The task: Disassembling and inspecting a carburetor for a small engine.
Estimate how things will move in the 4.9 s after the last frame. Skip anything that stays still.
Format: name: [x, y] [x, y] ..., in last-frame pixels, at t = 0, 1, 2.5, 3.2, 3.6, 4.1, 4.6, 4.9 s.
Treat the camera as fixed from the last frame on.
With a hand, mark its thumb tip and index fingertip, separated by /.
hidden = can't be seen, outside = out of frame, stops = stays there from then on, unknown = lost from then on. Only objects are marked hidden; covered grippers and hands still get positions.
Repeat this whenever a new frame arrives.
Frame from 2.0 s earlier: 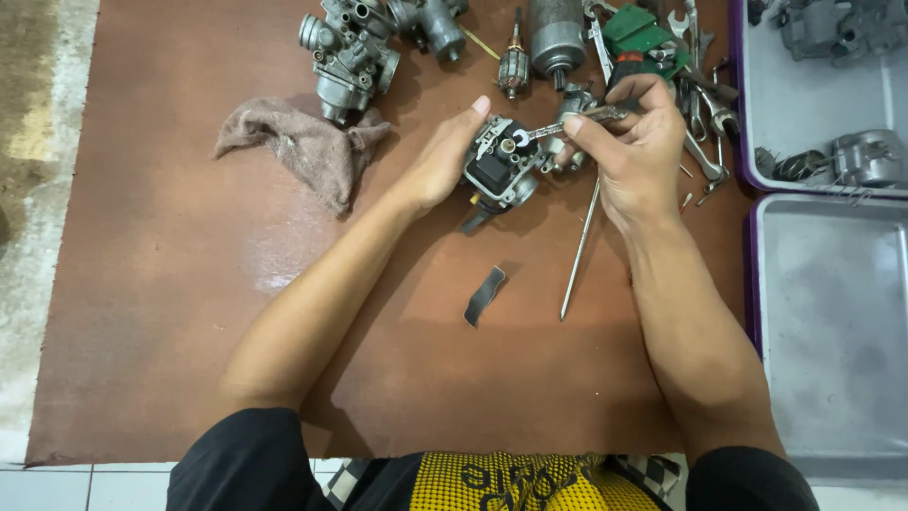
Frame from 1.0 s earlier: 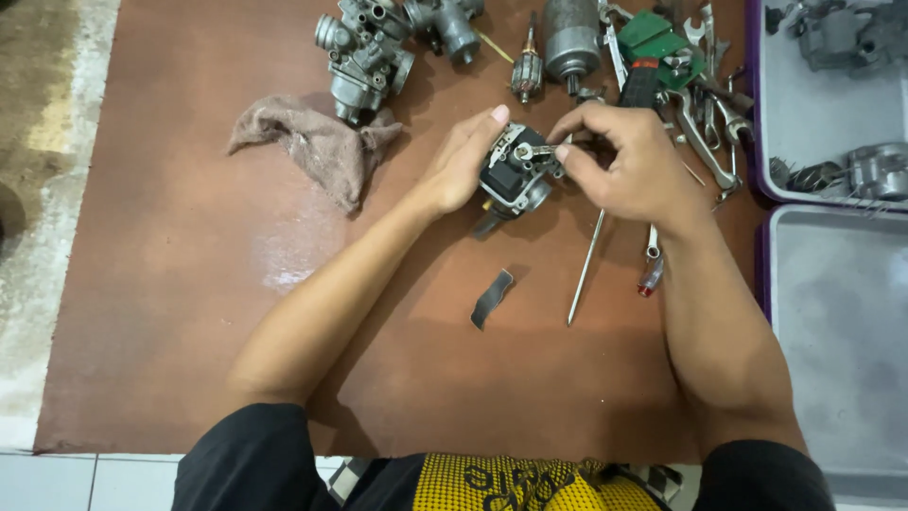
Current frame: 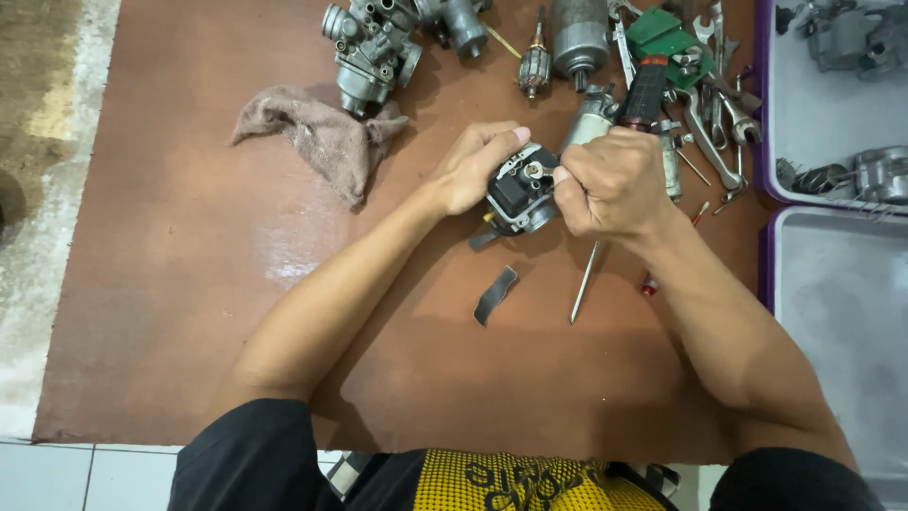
open carburetor body with black floats: [524, 190] [529, 190] [540, 210] stops
small open-end wrench: [549, 173] [546, 180] [559, 185] [569, 177] [573, 181] [565, 198] [577, 190] [577, 192]
left hand: [527, 137]/[521, 168] [551, 242]/[562, 138] [520, 254]/[546, 185] [519, 253]/[579, 114] stops
right hand: [557, 166]/[586, 190] [558, 181]/[577, 202] [560, 173]/[597, 188] [536, 187]/[553, 177] [548, 191]/[561, 178] [569, 198]/[545, 183] [559, 200]/[548, 181] [563, 206]/[549, 179]

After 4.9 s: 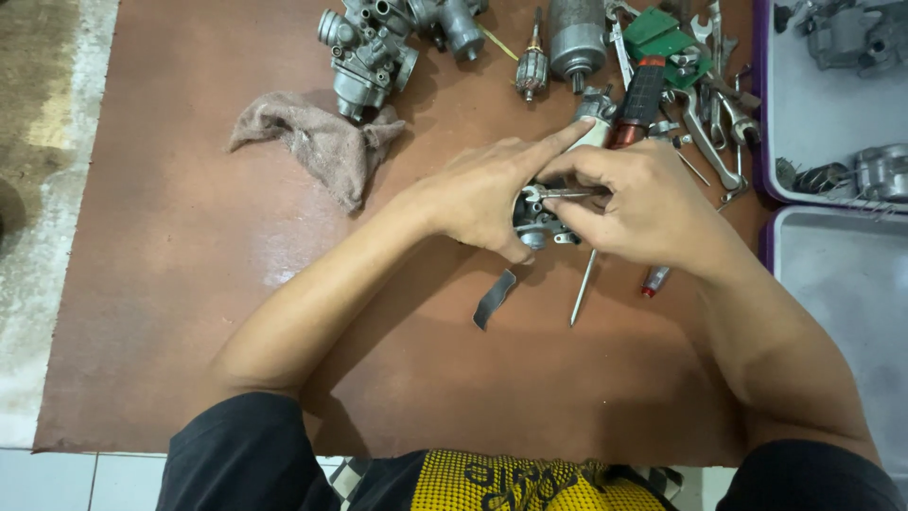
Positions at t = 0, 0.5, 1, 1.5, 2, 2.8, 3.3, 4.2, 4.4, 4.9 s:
open carburetor body with black floats: [536, 214] [537, 213] [537, 212] [536, 212] [536, 216] [544, 209] [558, 231] [569, 250] stops
small open-end wrench: [572, 192] [570, 193] [579, 187] [582, 188] [570, 203] [844, 88] [805, 125] [798, 116] stops
left hand: [511, 258]/[577, 119] [512, 258]/[576, 120] [512, 260]/[574, 123] [512, 258]/[577, 123] [513, 261]/[575, 124] [523, 263]/[584, 122] [526, 263]/[601, 141] [535, 254]/[635, 169] [534, 258]/[635, 172] [533, 271]/[638, 176]
right hand: [558, 205]/[544, 179] [563, 198]/[542, 178] [567, 194]/[548, 180] [565, 201]/[549, 186] [563, 206]/[542, 186] [815, 104]/[834, 82] [817, 146]/[826, 138] [796, 156]/[806, 144] [796, 147]/[819, 141] [787, 141]/[802, 133]

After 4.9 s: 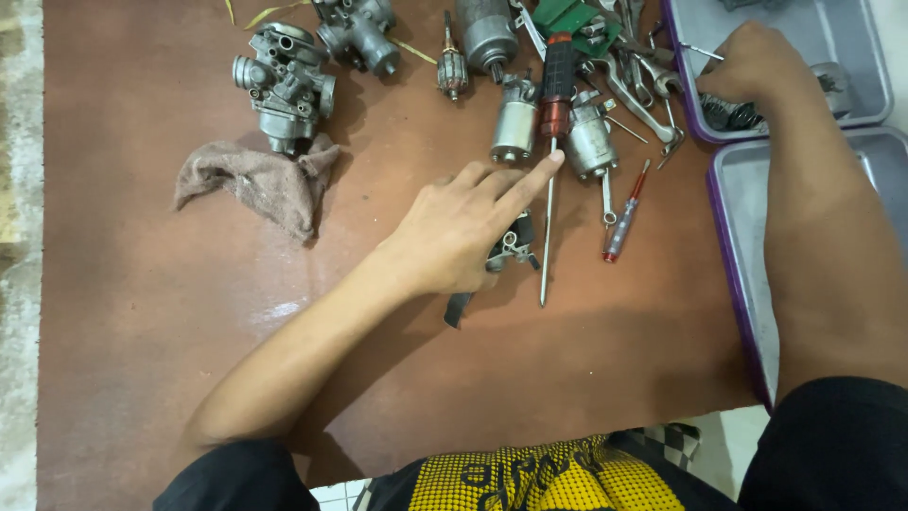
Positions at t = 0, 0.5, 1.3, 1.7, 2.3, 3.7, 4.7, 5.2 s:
open carburetor body with black floats: [511, 241] [510, 241] [512, 244] [510, 244] [489, 218] [484, 225] [484, 238] [482, 236]
small open-end wrench: [714, 55] [744, 74] [728, 96] [736, 87] [577, 180] [560, 116] [565, 124] [587, 155]
long wire coil spring: [741, 115] [741, 115] [751, 133] [747, 127] [723, 130] stops
left hand: [480, 264]/[550, 154] [478, 264]/[548, 153] [480, 263]/[551, 155] [477, 265]/[550, 156] [472, 263]/[498, 118] [466, 271]/[503, 128] [459, 273]/[526, 151] [464, 278]/[507, 138]
right hand: [713, 84]/[728, 74] [742, 102]/[756, 81] [733, 121]/[731, 103] [742, 104]/[741, 88] [553, 188]/[537, 171] [558, 123]/[543, 109] [563, 138]/[552, 120] [578, 182]/[576, 155]

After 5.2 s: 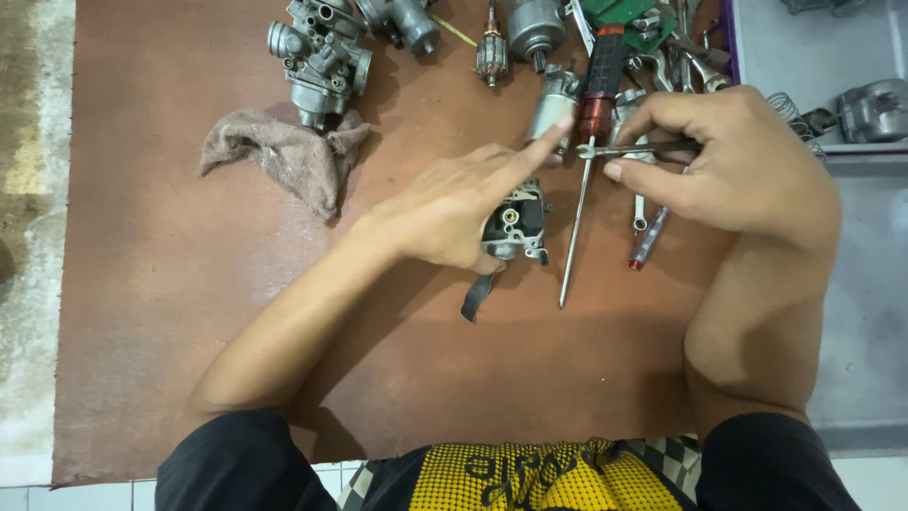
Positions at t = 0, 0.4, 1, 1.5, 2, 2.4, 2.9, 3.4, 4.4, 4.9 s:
open carburetor body with black floats: [514, 223] [507, 212] [505, 215] [503, 210] [502, 209] [501, 210] [502, 214] [500, 217] [491, 214] [494, 207]
small open-end wrench: [636, 148] [576, 164] [563, 185] [563, 186] [564, 183] [569, 160] [548, 163] [548, 161] [538, 163] [541, 157]
left hand: [490, 265]/[553, 123] [490, 264]/[506, 88] [487, 264]/[504, 91] [497, 265]/[495, 78] [501, 265]/[495, 79] [497, 266]/[496, 82] [492, 266]/[497, 86] [489, 268]/[497, 91] [483, 267]/[498, 87] [486, 262]/[493, 82]
right hand: [623, 176]/[623, 147] [574, 184]/[565, 159] [560, 217]/[545, 192] [556, 218]/[543, 194] [553, 213]/[547, 193] [556, 177]/[543, 165] [534, 185]/[518, 168] [524, 188]/[515, 174] [515, 183]/[504, 172] [515, 180]/[503, 170]

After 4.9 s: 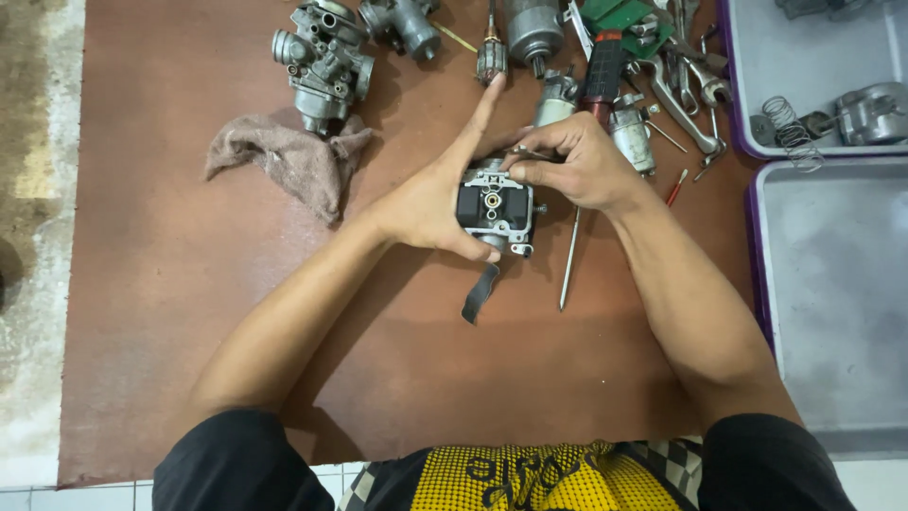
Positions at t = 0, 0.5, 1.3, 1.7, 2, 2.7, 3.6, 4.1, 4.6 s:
open carburetor body with black floats: [495, 206] [505, 207] [501, 189] [508, 205] [510, 214] [511, 212] [508, 190] [508, 191] [499, 176]
small open-end wrench: [542, 156] [551, 151] [645, 77] [605, 130] [565, 166] [550, 158] [543, 127] [543, 124] [581, 107]
left hand: [487, 260]/[493, 81] [505, 261]/[496, 85] [491, 246]/[510, 113] [496, 262]/[520, 115] [489, 263]/[521, 115] [490, 262]/[519, 110] [492, 239]/[508, 94] [492, 238]/[507, 97] [485, 225]/[498, 96]
right hand: [515, 179]/[504, 169] [529, 175]/[517, 167] [611, 94]/[602, 82] [586, 151]/[566, 130] [542, 194]/[514, 176] [535, 173]/[514, 179] [581, 92]/[514, 149] [568, 90]/[515, 144] [557, 157]/[532, 116]

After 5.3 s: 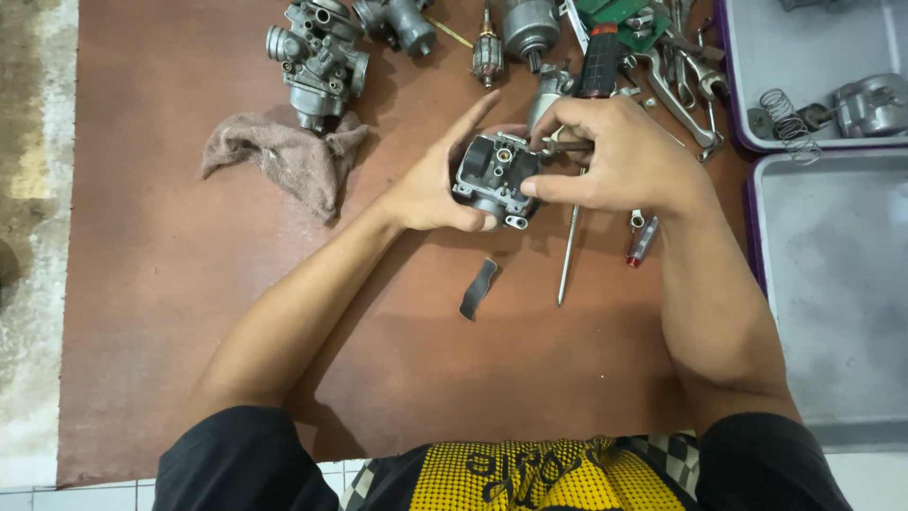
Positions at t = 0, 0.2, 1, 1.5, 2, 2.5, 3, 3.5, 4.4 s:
small open-end wrench: [570, 146] [571, 145] [580, 166] [581, 160] [566, 163] [567, 162] [578, 154] [579, 156] [588, 166]
right hand: [539, 189]/[541, 150] [540, 190]/[542, 147] [555, 187]/[542, 160] [554, 182]/[553, 157] [537, 185]/[542, 164] [540, 195]/[553, 158] [543, 173]/[552, 149] [544, 181]/[553, 149] [567, 179]/[545, 158]

